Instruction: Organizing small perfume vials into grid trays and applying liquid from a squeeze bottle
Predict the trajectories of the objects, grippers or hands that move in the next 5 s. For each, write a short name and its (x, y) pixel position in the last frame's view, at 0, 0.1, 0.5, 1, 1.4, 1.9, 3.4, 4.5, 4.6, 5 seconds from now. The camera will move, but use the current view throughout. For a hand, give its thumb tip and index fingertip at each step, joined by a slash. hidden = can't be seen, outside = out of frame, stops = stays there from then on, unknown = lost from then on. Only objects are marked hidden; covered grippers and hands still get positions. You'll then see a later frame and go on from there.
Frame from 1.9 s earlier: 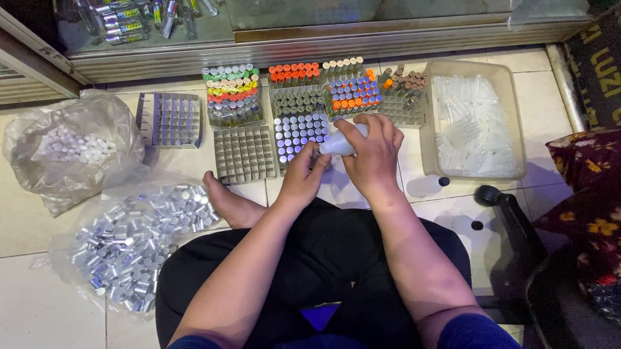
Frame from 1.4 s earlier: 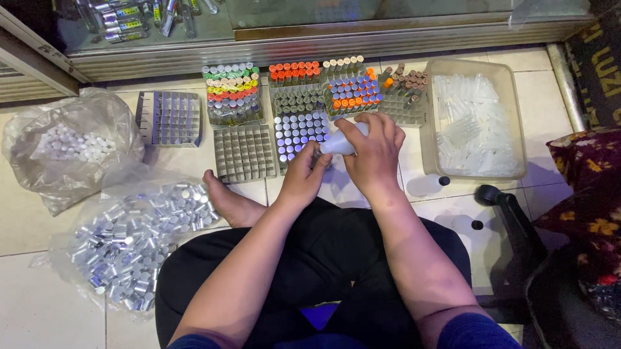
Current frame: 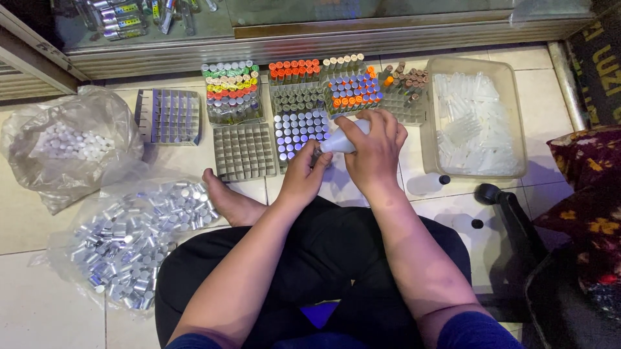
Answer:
translucent white squeeze bottle: (344, 138) (345, 137) (345, 137) (346, 137) (345, 137) (344, 137) (345, 137) (339, 145) (341, 144) (378, 122)
right hand: (352, 144)/(339, 124) (353, 143)/(339, 123) (353, 142)/(339, 123) (354, 142)/(338, 123) (354, 142)/(339, 124) (355, 143)/(339, 123) (355, 141)/(339, 123) (336, 158)/(331, 128) (332, 158)/(331, 126) (358, 135)/(373, 118)

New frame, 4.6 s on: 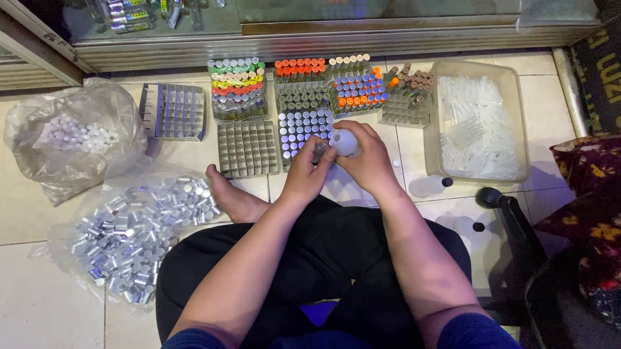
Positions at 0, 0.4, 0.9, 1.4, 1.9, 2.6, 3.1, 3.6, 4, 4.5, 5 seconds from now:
translucent white squeeze bottle: (344, 142) (381, 122) (366, 136) stops
small clear glass vial: (320, 150) (320, 149) (317, 149) (308, 152) (294, 170) (110, 202) (48, 194) (59, 198) (120, 196) (269, 182) (319, 190)
small white roller plug: hidden hidden hidden hidden hidden hidden hidden (63, 143) (118, 186) (279, 179) (330, 189)
left hand: (332, 148)/(329, 153) (328, 151)/(328, 151) (326, 150)/(327, 151) (320, 150)/(319, 151) (308, 170)/(307, 168) (124, 192)/(123, 188) (63, 184)/(59, 180) (73, 188)/(70, 184) (134, 189)/(133, 184) (286, 180)/(282, 174) (335, 188)/(337, 177)
right hand: (335, 157)/(335, 125) (361, 135)/(376, 118) (354, 146)/(363, 127) (366, 154)/(380, 131) (371, 184)/(373, 143) (141, 178)/(145, 173) (101, 150)/(91, 147) (66, 149)/(62, 143) (115, 192)/(107, 186) (277, 186)/(274, 176) (335, 189)/(340, 185)

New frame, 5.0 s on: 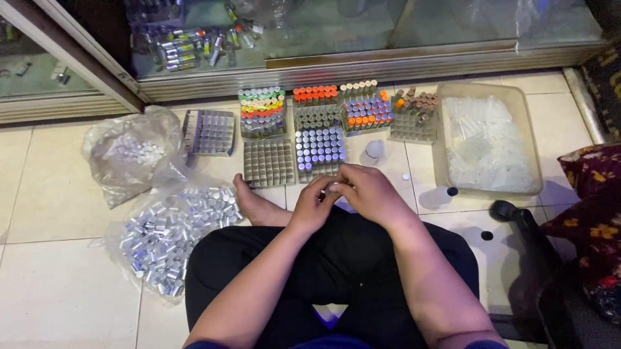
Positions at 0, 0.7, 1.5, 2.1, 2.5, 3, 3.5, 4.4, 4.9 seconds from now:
small clear glass vial: (326, 191) (331, 191) (333, 198) (328, 197) (334, 192) (334, 201) (329, 190) (319, 182) (308, 184)
small white roller plug: (332, 186) hidden hidden hidden (339, 186) hidden hidden (321, 175) (310, 178)
left hand: (340, 189)/(342, 180) (343, 190)/(346, 187) (336, 201)/(344, 197) (329, 200)/(337, 195) (337, 197)/(339, 195) (340, 206)/(340, 205) (333, 191)/(335, 188) (325, 184)/(328, 178) (313, 188)/(312, 180)
right hand: (336, 186)/(341, 183) (337, 188)/(340, 186) (331, 201)/(337, 201) (326, 199)/(329, 198) (335, 191)/(338, 189) (343, 206)/(345, 204) (333, 184)/(340, 189) (367, 182)/(355, 164) (359, 182)/(358, 176)

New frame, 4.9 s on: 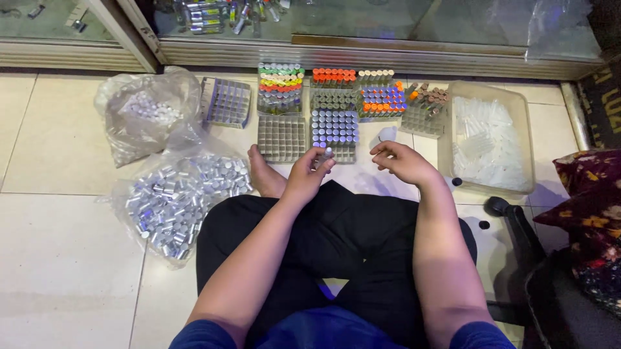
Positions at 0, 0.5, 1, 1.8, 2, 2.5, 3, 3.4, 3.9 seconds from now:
small clear glass vial: (325, 157) (209, 172) (136, 198) (154, 195) (181, 184) (335, 161) (360, 162) (354, 163) (353, 159)
small white roller plug: (328, 151) (213, 165) (139, 192) (157, 189) (184, 178) hidden hidden hidden hidden
silver metal vial cap: hidden hidden hidden (173, 164) (217, 157) (351, 152) (372, 160) (366, 160) (364, 155)
left hand: (330, 161)/(329, 153) (221, 173)/(215, 163) (148, 195)/(141, 187) (168, 193)/(159, 185) (194, 185)/(188, 176) (346, 167)/(345, 155) (370, 169)/(370, 156) (365, 169)/(364, 155) (362, 166)/(361, 153)
right hand: (374, 160)/(372, 154) (251, 167)/(252, 163) (178, 184)/(173, 185) (176, 173)/(174, 164) (207, 172)/(208, 157) (355, 157)/(350, 143) (373, 146)/(384, 169) (372, 154)/(373, 160) (365, 156)/(369, 156)

